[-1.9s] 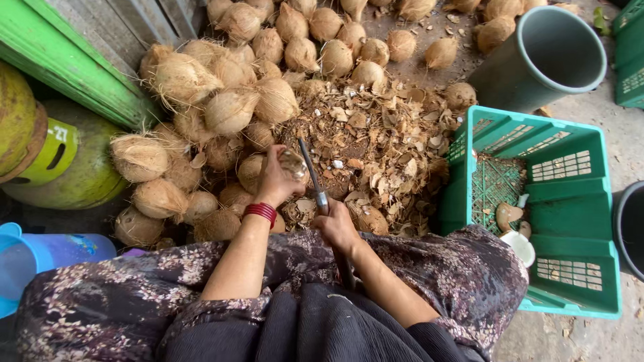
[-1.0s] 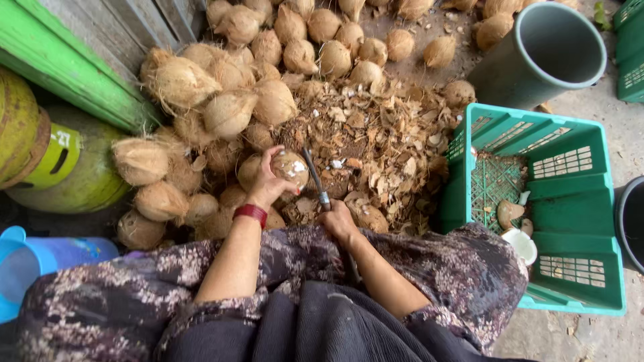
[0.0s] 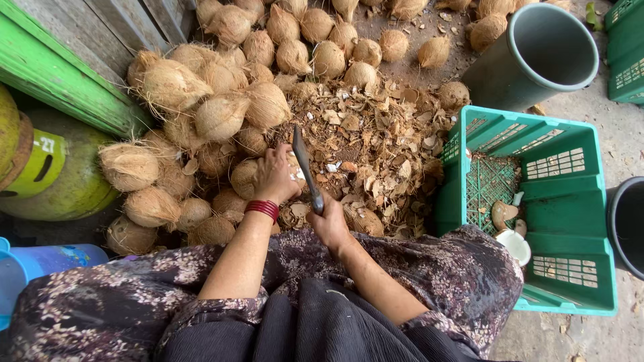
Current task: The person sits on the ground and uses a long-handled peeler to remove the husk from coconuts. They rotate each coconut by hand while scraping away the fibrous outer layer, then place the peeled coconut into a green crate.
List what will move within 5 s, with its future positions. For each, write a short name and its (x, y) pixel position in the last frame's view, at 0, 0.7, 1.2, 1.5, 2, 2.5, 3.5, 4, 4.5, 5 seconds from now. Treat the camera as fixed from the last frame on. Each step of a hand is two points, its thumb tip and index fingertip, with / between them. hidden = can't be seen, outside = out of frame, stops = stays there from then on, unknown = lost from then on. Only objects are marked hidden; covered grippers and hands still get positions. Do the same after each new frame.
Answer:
long-handled peeling knife: (316, 200) (318, 199) (326, 197) (334, 187) (322, 194) (328, 198) (319, 200) (321, 204) (319, 203) (324, 198)
right hand: (315, 212)/(311, 207) (309, 221)/(312, 217) (320, 215)/(319, 211) (322, 210)/(329, 211) (312, 216)/(318, 212) (318, 218)/(322, 218) (311, 223)/(314, 219) (310, 223)/(313, 220) (314, 222)/(314, 216) (317, 218)/(320, 211)

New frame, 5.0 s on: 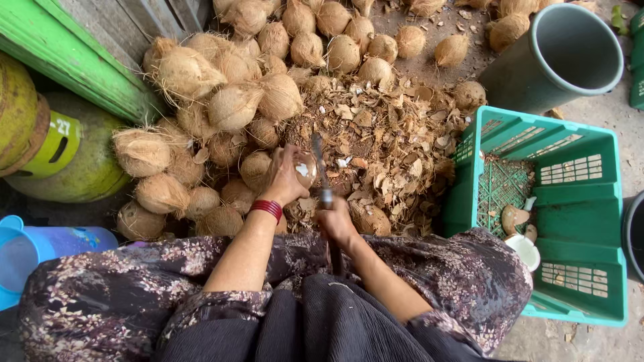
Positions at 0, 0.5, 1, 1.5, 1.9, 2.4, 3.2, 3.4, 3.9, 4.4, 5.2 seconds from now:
partly peeled coconut: (301, 169) (299, 170) (295, 166) (291, 168) (292, 164) (292, 172) (291, 171) (288, 169) (293, 173) (295, 171) (288, 174)
left hand: (305, 194)/(295, 151) (303, 197)/(293, 153) (304, 189)/(288, 145) (304, 189)/(286, 146) (305, 189)/(285, 151) (305, 191)/(285, 151) (301, 194)/(286, 153) (298, 190)/(291, 149) (304, 191)/(285, 148) (303, 191)/(284, 149) (294, 189)/(279, 143)

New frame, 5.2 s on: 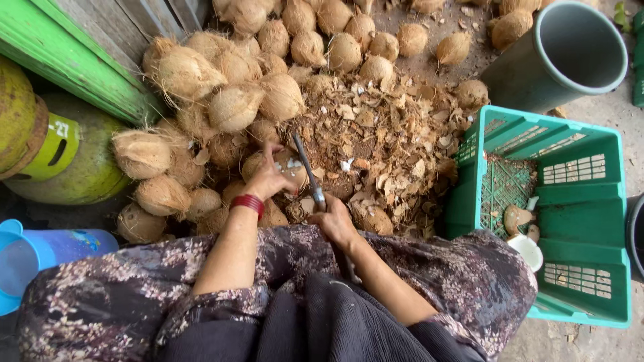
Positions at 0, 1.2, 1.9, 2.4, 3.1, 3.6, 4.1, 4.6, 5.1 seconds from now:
partly peeled coconut: (290, 171) (296, 167) (295, 159) (294, 155) (292, 164) (292, 161) (289, 161) stops
long-handled peeling knife: (318, 196) (322, 198) (324, 188) (326, 187) (322, 189) (327, 187) (327, 184) (330, 182) (323, 189)
left hand: (295, 186)/(280, 139) (300, 189)/(295, 151) (298, 180)/(297, 147) (299, 180)/(298, 147) (299, 186)/(293, 147) (297, 185)/(294, 150) (302, 178)/(288, 148) (301, 177)/(286, 145) (301, 176)/(280, 143)
right hand: (311, 220)/(314, 213) (317, 209)/(318, 206) (314, 208)/(320, 205) (315, 207)/(322, 204) (317, 209)/(319, 204) (320, 208)/(325, 204) (314, 208)/(321, 206) (315, 205)/(321, 203) (310, 205)/(315, 203)

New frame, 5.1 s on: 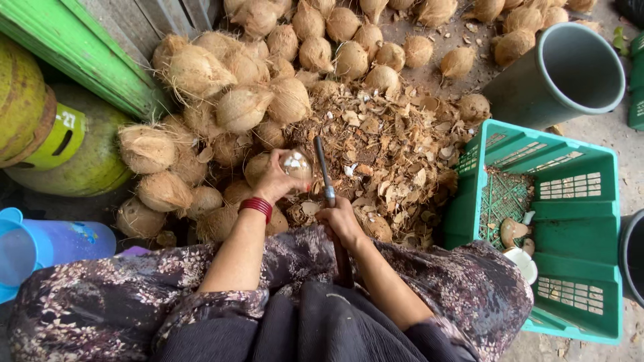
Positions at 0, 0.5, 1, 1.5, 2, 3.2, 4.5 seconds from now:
left hand: (310, 184)/(290, 151) (310, 189)/(286, 161) (308, 188)/(286, 155) (312, 191)/(299, 156) (315, 180)/(307, 164) (310, 201)/(305, 162) (292, 184)/(302, 154)
right hand: (317, 213)/(322, 211) (313, 221)/(316, 218) (315, 227)/(321, 222) (326, 229)/(328, 225) (315, 226)/(322, 220) (320, 229)/(324, 230) (327, 219)/(330, 214)

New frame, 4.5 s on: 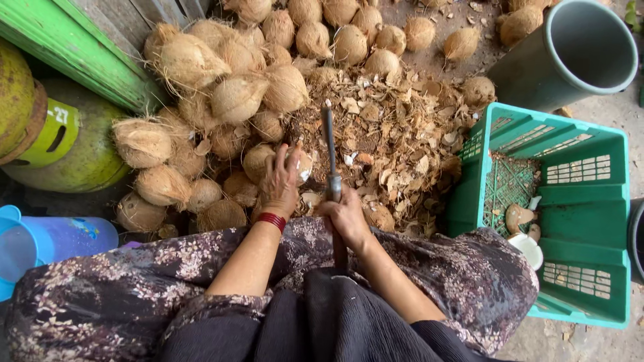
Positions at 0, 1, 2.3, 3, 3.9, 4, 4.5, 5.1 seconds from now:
long-handled peeling knife: (334, 186) (332, 193) (325, 193) (333, 193) (332, 189) (325, 200) (321, 200) (335, 190)
left hand: (287, 175)/(296, 145) (322, 180)/(307, 148) (314, 182)/(300, 140) (313, 181)/(287, 147) stops
right hand: (323, 210)/(326, 205) (326, 212)/(323, 206) (317, 210)/(315, 201) (326, 214)/(330, 208) (315, 207)/(323, 208) (309, 215)/(315, 211) (314, 220)/(317, 212) (327, 213)/(332, 208)

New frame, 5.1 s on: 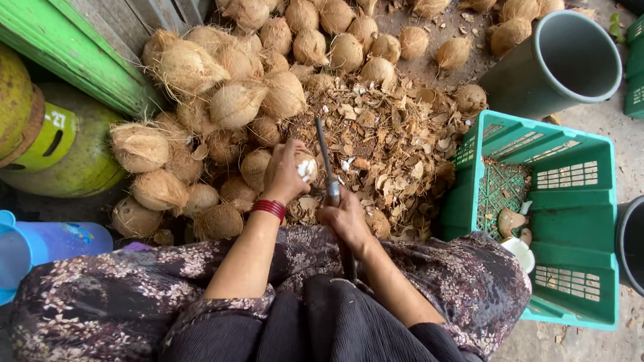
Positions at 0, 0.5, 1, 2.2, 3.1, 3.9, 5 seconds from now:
left hand: (307, 184)/(300, 144) (302, 180)/(307, 149) (308, 177)/(283, 140) (322, 184)/(314, 142) (312, 179)/(309, 140) (308, 182)/(305, 143) (317, 182)/(302, 139)

